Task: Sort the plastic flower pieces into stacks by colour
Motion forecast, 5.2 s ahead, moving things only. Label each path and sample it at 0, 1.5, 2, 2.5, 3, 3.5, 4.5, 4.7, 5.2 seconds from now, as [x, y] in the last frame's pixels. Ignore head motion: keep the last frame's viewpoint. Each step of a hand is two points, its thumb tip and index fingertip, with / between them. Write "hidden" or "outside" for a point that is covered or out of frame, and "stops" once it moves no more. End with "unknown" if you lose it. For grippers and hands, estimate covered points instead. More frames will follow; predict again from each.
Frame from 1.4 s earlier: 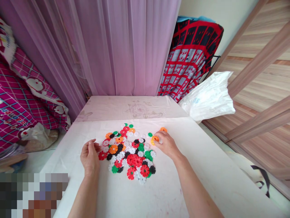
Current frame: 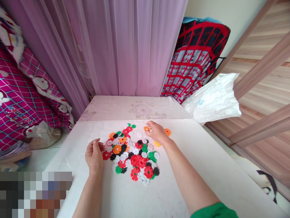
orange plastic flower piece: [147, 128] [166, 132] stops
orange plastic flower piece: [127, 148] hidden hidden [126, 149] [133, 144] [160, 138] [159, 140] stops
right hand: [146, 132]/[146, 125] [128, 149]/[124, 146] [130, 149]/[125, 147] [128, 151]/[125, 149] [134, 148]/[132, 140] [160, 142]/[160, 135] [134, 152]/[132, 154] [139, 151]/[137, 155] [136, 145]/[136, 141]

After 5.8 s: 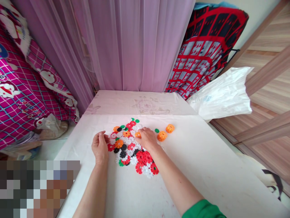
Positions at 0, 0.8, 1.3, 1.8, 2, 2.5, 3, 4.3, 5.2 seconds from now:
orange plastic flower piece: [138, 134] [137, 136] [153, 128] [171, 125] [170, 127] [171, 125] [171, 126] [171, 127] hidden
orange plastic flower piece: [126, 134] [126, 134] [126, 134] [126, 134] [126, 134] [126, 134] [126, 134] [126, 132] [172, 125]
right hand: [136, 137]/[139, 134] [137, 137]/[138, 132] [156, 127]/[154, 124] [173, 124]/[173, 123] [173, 124]/[173, 123] [167, 127]/[169, 122] [168, 126]/[171, 121] [125, 134]/[129, 129] [171, 127]/[173, 125]

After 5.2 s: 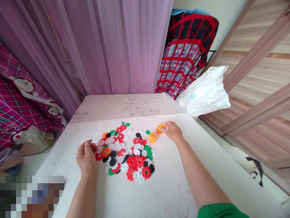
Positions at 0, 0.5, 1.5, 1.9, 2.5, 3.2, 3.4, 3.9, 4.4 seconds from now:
orange plastic flower piece: [106, 152] [106, 152] [106, 152] [108, 149] [111, 145] [141, 148] [158, 149] [159, 143] [156, 131]
orange plastic flower piece: [105, 135] [105, 135] [105, 135] [105, 135] [105, 134] [99, 136] [101, 136] [119, 138] [121, 139]
left hand: [89, 142]/[91, 141] [89, 142]/[92, 141] [82, 143]/[83, 143] [86, 143]/[87, 141] [107, 137]/[105, 135] [93, 140]/[95, 137] [95, 140]/[97, 137] [121, 147]/[117, 137] [99, 152]/[99, 146]
right hand: [161, 128]/[164, 125] [168, 133]/[166, 129] [113, 153]/[112, 150] [112, 151]/[113, 148] [109, 150]/[111, 142] [139, 150]/[136, 145] [154, 149]/[152, 147] [162, 143]/[160, 139] [159, 129]/[160, 130]

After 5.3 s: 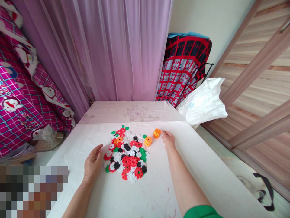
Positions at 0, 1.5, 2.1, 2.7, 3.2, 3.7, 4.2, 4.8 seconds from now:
orange plastic flower piece: [120, 139] [120, 140] [120, 140] [122, 138] [151, 128] [157, 132] stops
left hand: [101, 150]/[102, 146] [95, 149]/[97, 145] stops
right hand: [161, 130]/[161, 132] [117, 142]/[119, 138] [118, 142]/[121, 139] [120, 141]/[123, 138] [148, 129]/[151, 124] [156, 132]/[158, 127] [150, 130]/[148, 128] [117, 147]/[115, 141]

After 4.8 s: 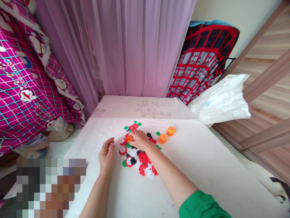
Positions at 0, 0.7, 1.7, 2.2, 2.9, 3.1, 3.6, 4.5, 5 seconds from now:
orange plastic flower piece: [130, 138] [126, 138] [164, 136] [163, 137] hidden hidden hidden hidden hidden
pile of mixed-colour flower pieces: [138, 152] [138, 152] [138, 152] [139, 150] [134, 148] [133, 145] [133, 140] stops
left hand: [113, 142]/[113, 139] [113, 142]/[113, 139] [113, 143]/[113, 139] [141, 163]/[143, 151] [128, 155]/[127, 145] [147, 178]/[146, 156] [131, 146]/[126, 136] [120, 149]/[118, 140] [118, 149]/[117, 141]
right hand: [130, 142]/[128, 136] [125, 142]/[127, 137] [164, 138]/[164, 132] [154, 157]/[149, 153] [140, 131]/[135, 128] [158, 137]/[152, 136] [168, 149]/[164, 147] [164, 149]/[160, 149] [159, 147]/[156, 145]

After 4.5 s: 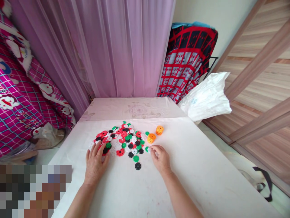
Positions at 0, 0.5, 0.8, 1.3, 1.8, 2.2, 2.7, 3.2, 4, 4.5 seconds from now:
stack of orange flower pieces: [151, 138] [152, 137] [153, 134] [154, 130] [154, 130] [154, 130] [154, 130] [154, 130] [154, 130] [156, 127]
right hand: [152, 148]/[149, 149] [148, 147]/[145, 145] [151, 144]/[149, 142] [152, 139]/[150, 137] [153, 140]/[150, 138] [154, 137]/[152, 134] [160, 138]/[158, 135] [159, 137]/[156, 134] [153, 141]/[149, 138] [155, 135]/[151, 133]

